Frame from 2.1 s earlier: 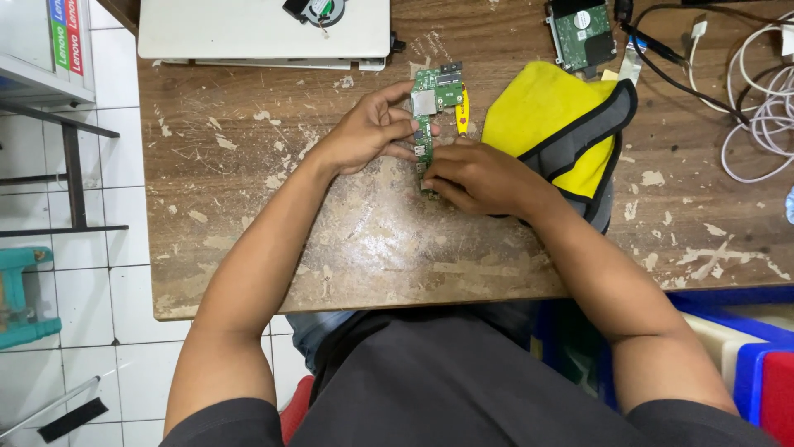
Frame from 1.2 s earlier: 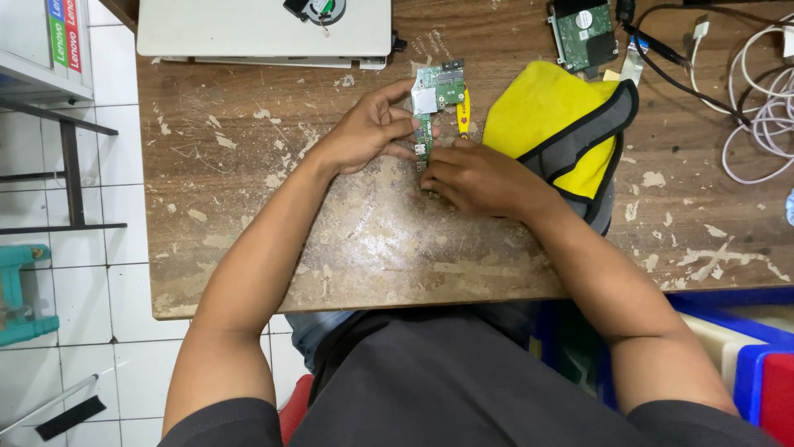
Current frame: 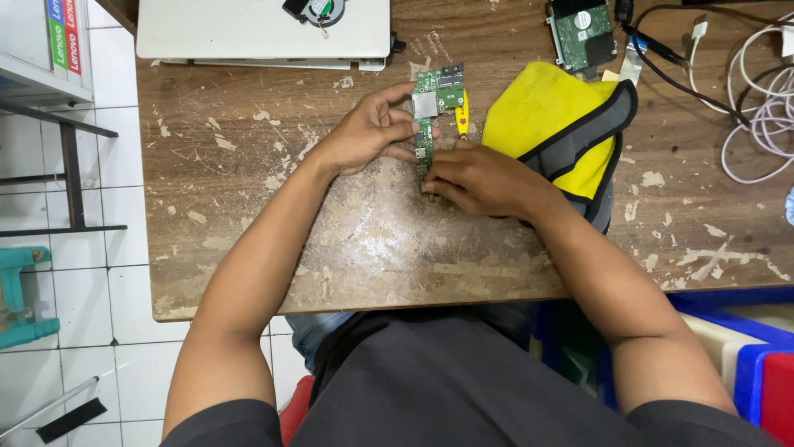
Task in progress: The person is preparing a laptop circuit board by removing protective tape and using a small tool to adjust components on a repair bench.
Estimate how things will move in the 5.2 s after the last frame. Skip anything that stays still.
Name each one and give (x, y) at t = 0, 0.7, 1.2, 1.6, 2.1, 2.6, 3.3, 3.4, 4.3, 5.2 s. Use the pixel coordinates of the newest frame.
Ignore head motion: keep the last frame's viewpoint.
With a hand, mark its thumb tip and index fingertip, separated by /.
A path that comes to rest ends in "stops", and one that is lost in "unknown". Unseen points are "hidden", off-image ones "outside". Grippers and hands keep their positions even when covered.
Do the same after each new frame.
green laptop circuit board: (427, 122) (426, 122) (427, 122) (425, 123) (426, 121) (426, 123) (406, 102) (406, 101) (402, 95) (399, 96)
left hand: (418, 131)/(416, 82) (419, 132)/(418, 83) (418, 130)/(416, 82) (417, 130)/(416, 82) (416, 131)/(416, 83) (418, 130)/(418, 81) (405, 103)/(400, 72) (405, 103)/(397, 75) (402, 96)/(397, 71) (422, 150)/(431, 122)
right hand: (426, 192)/(432, 190) (426, 192)/(435, 189) (428, 185)/(436, 186) (421, 203)/(423, 200) (427, 199)/(433, 199) (430, 188)/(441, 185) (436, 177)/(450, 176) (436, 175)/(452, 175) (443, 166)/(452, 171) (448, 168)/(447, 171)

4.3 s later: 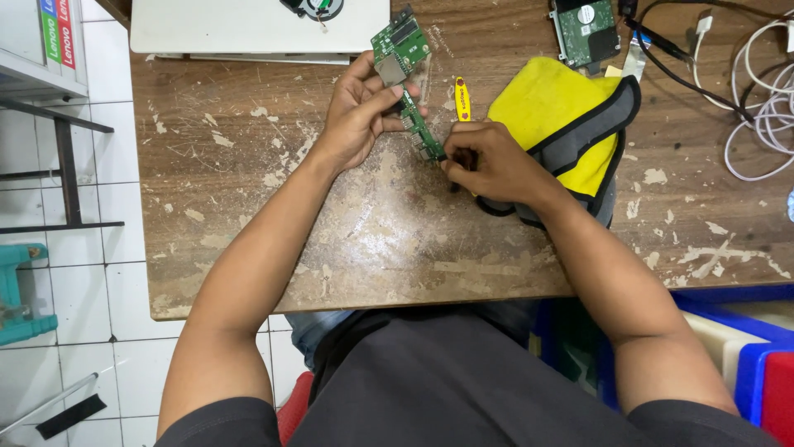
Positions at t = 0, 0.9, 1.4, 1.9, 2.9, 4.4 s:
green laptop circuit board: (402, 91) (399, 91) (395, 96) (387, 80) (391, 82) (397, 94)
small black brush tool: (459, 174) (459, 174) (459, 174) (459, 174) (466, 185) (485, 137)
left hand: (402, 91)/(397, 65) (423, 147)/(431, 119) (425, 153)/(431, 128) (416, 130)/(415, 114) (422, 131)/(423, 110) (412, 154)/(427, 123)
right hand: (444, 163)/(452, 168) (448, 165)/(448, 168) (447, 169)/(444, 171) (446, 187)/(441, 169) (463, 196)/(458, 183) (457, 138)/(454, 136)

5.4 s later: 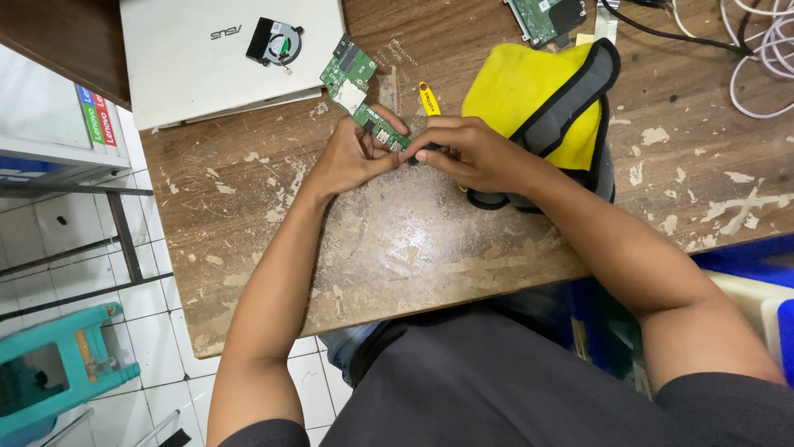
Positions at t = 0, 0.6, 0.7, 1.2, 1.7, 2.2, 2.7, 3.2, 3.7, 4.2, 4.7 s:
green laptop circuit board: (363, 112) (365, 113) (365, 113) (369, 114) (377, 118) (376, 118) (375, 117) (375, 118) (376, 122) stops
small black brush tool: (439, 150) (442, 135) (442, 134) (440, 136) (434, 153) (433, 150) (433, 152) (432, 151) (430, 155) (431, 155) (435, 130)
left hand: (395, 164)/(401, 134) (391, 162)/(400, 137) (388, 162)/(398, 139) (387, 161)/(402, 141) (384, 159)/(400, 139) (382, 159)/(399, 140) (386, 159)/(399, 140) (385, 159)/(399, 141) (385, 161)/(408, 142) (391, 136)/(407, 140) (375, 129)/(406, 153)
right hand: (421, 147)/(409, 153) (426, 136)/(416, 138) (424, 135)/(412, 138) (420, 135)/(406, 137) (412, 154)/(400, 157) (411, 151)/(398, 153) (411, 155)/(400, 154) (410, 154)/(401, 153) (410, 158)/(401, 157) (410, 157)/(401, 157) (422, 137)/(420, 128)

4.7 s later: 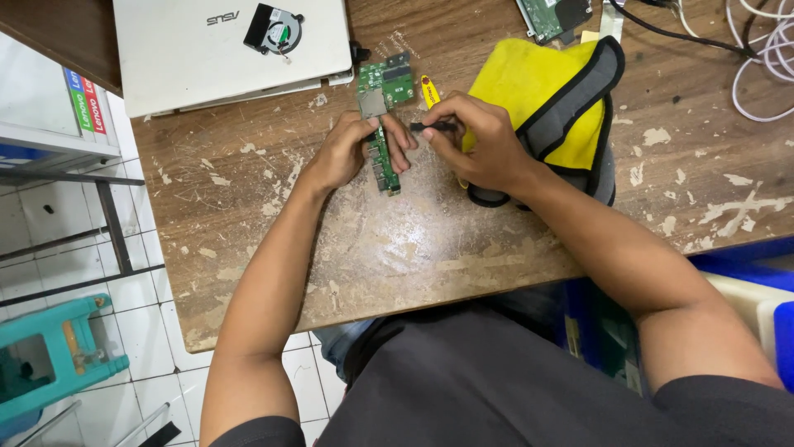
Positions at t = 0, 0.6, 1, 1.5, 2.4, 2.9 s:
green laptop circuit board: (378, 120) (390, 146) stops
left hand: (377, 124)/(408, 148) (397, 141)/(389, 176) (397, 139)/(387, 172) stops
right hand: (425, 133)/(424, 124) (435, 113)/(429, 108) (427, 128)/(423, 126) (423, 133)/(420, 132) (427, 119)/(419, 115) (424, 121)/(417, 116)

